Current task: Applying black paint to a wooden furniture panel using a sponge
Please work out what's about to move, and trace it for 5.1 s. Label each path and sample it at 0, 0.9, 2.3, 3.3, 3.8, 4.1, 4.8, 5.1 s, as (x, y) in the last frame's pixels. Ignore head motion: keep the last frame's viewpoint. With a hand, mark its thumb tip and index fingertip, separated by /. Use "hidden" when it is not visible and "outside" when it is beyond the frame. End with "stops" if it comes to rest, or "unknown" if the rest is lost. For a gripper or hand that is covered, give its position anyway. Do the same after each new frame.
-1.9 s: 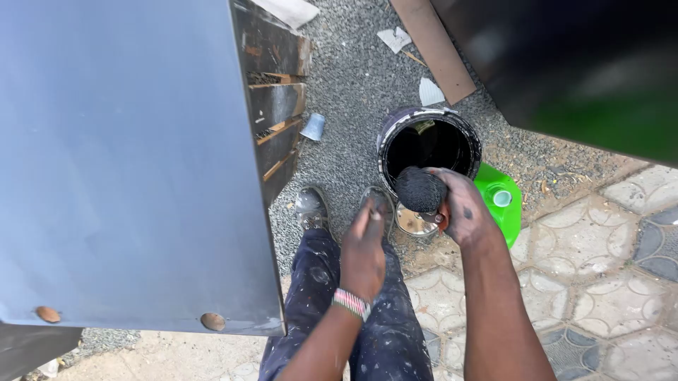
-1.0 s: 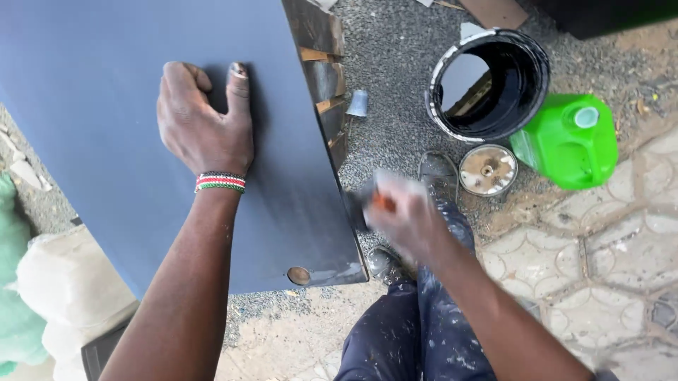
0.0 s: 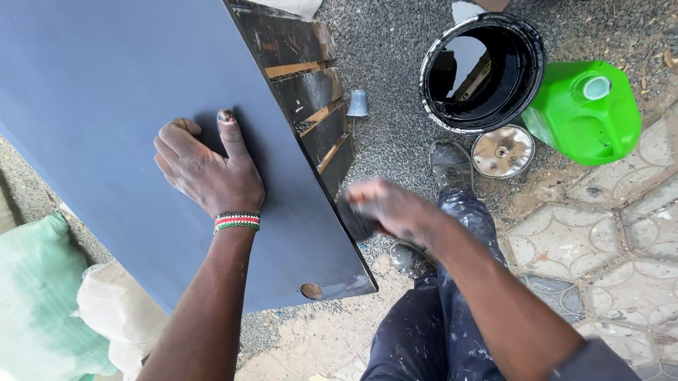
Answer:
black-stained orange sponge pad: (358, 217) (351, 195) (390, 313) (345, 194) outside outside outside outside
left hand: (225, 114)/(198, 132) (227, 113)/(197, 132) (218, 121)/(199, 139) outside/(114, 28) (196, 15)/outside (198, 18)/outside (181, 15)/(119, 1) (175, 11)/outside
right hand: (356, 203)/(349, 200) (348, 185)/(337, 180) (392, 323)/(391, 308) (354, 192)/(348, 184) outside outside outside outside

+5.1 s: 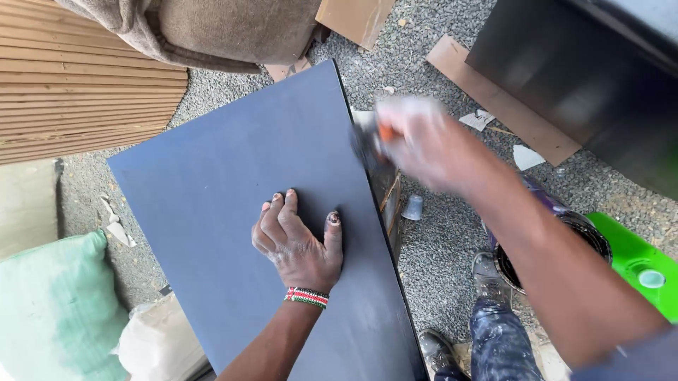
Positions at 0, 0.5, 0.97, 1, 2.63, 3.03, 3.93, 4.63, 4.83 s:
black-stained orange sponge pad: (371, 140) (352, 76) (405, 220) (399, 195) outside outside (350, 128) (376, 261) (410, 379)
left hand: (333, 216)/(290, 194) (331, 216)/(293, 195) (329, 212)/(293, 192) (328, 212)/(293, 193) (354, 251)/(353, 263) (357, 265)/(348, 257) (361, 290)/(338, 260) (356, 283)/(342, 256) (363, 275)/(347, 251)
right hand: (384, 138)/(391, 141) (364, 77)/(339, 70) (412, 211)/(404, 224) (411, 187)/(399, 198) outside outside (363, 114)/(363, 120) (383, 266)/(399, 261) (414, 376)/outside

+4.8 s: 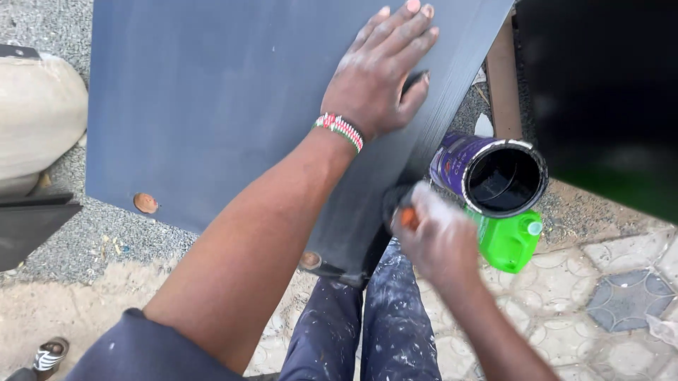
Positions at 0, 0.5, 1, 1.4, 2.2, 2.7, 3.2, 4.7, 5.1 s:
black-stained orange sponge pad: (399, 210) (360, 333) (358, 315) (373, 301) (493, 165) (491, 164) (502, 181) (501, 206) (486, 201)
left hand: (426, 72)/(440, 26) (312, 253)/(304, 265) (292, 253)/(296, 235) (251, 249)/(237, 235) (441, 232)/(437, 217) (445, 224)/(444, 217) (434, 228)/(430, 224) (460, 216)/(463, 198) (460, 222)/(466, 204)
right hand: (405, 209)/(417, 212) (358, 337)/(362, 332) (358, 312)/(368, 309) (376, 297)/(394, 291) (493, 172)/(496, 170) (488, 169)/(492, 165) (509, 182)/(509, 175) (505, 211)/(508, 204) (493, 210)/(491, 201)

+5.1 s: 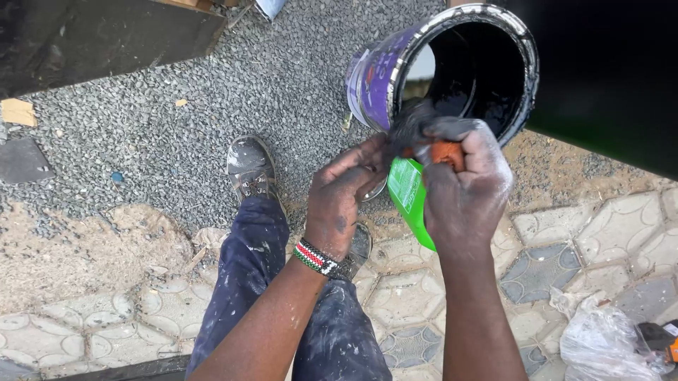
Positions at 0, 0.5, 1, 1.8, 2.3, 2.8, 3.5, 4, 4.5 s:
black-stained orange sponge pad: (422, 133) (380, 217) (380, 226) (435, 87) (456, 117) (442, 128) (458, 142) (451, 148) (504, 118)
round metal can lid: (372, 184) (372, 184) (345, 172) (281, 67) stops
left hand: (373, 172)/(387, 141) (327, 180)/(326, 172) (321, 184)/(318, 183) (369, 139)/(365, 111) (376, 149)/(380, 121) (375, 151)/(384, 122) (373, 150)/(382, 119) (373, 149)/(382, 123) (365, 151)/(374, 132)
right hand: (433, 153)/(432, 133) (388, 213)/(387, 212) (391, 218)/(378, 218) (438, 92)/(439, 85) (464, 99)/(463, 95) (453, 122)/(449, 111) (445, 107)/(445, 121) (452, 117)/(441, 120) (504, 107)/(477, 128)

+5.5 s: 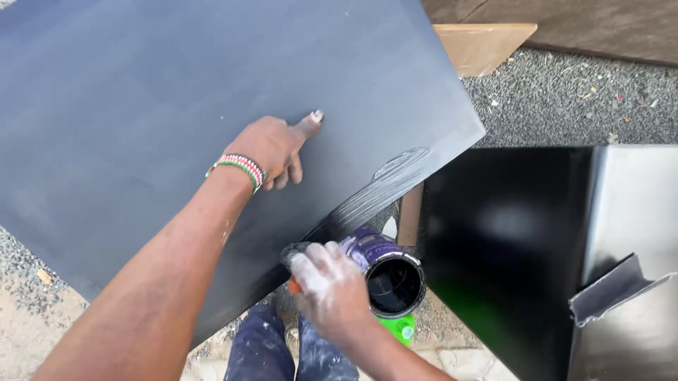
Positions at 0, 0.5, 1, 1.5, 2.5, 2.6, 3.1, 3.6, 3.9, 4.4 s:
black-stained orange sponge pad: (296, 262) (381, 202) (500, 121) (420, 169) (245, 277) (215, 308) (465, 90) (481, 112) (346, 173) outside
left hand: (325, 121)/(295, 186) (323, 119)/(290, 176) (321, 117)/(291, 171) (317, 108)/(297, 159) (316, 109)/(290, 161) (315, 99)/(288, 149) (213, 127)/(261, 165) (309, 111)/(280, 162) (301, 123)/(268, 174) (289, 180)/(263, 209)
right hand: (323, 274)/(317, 259) (384, 216)/(387, 218) (489, 127)/(500, 131) (426, 168)/(424, 187) (270, 265)/(266, 264) (240, 295)/(236, 285) (483, 88)/(472, 82) (487, 99)/(490, 104) (361, 171)/(366, 168) outside

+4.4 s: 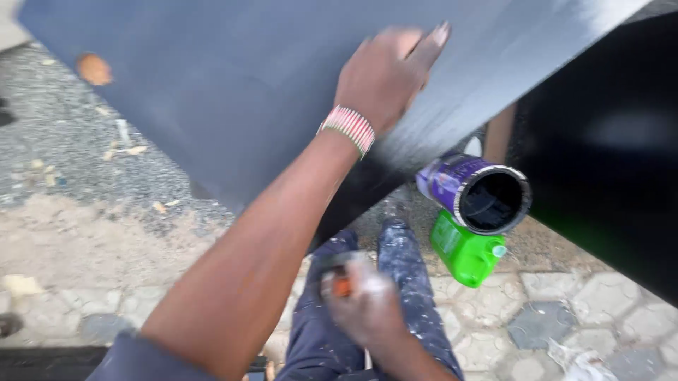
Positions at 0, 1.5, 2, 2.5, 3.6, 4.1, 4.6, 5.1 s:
black-stained orange sponge pad: (335, 279) (477, 198) (474, 188) (475, 210) (357, 206) (276, 261) hidden hidden
left hand: (445, 35)/(406, 82) (464, 221)/(454, 201) (461, 225)/(452, 202) (458, 222)/(450, 202) (223, 107)/(216, 142) (267, 54)/(251, 69) (297, 29)/(260, 48) (305, 34)/(262, 61)
right hand: (334, 275)/(342, 275) (481, 195)/(482, 195) (473, 191)/(475, 185) (480, 207)/(478, 204) (349, 211)/(354, 197) (292, 269)/(277, 258) (272, 271)/(270, 273) (275, 277)/(279, 272)

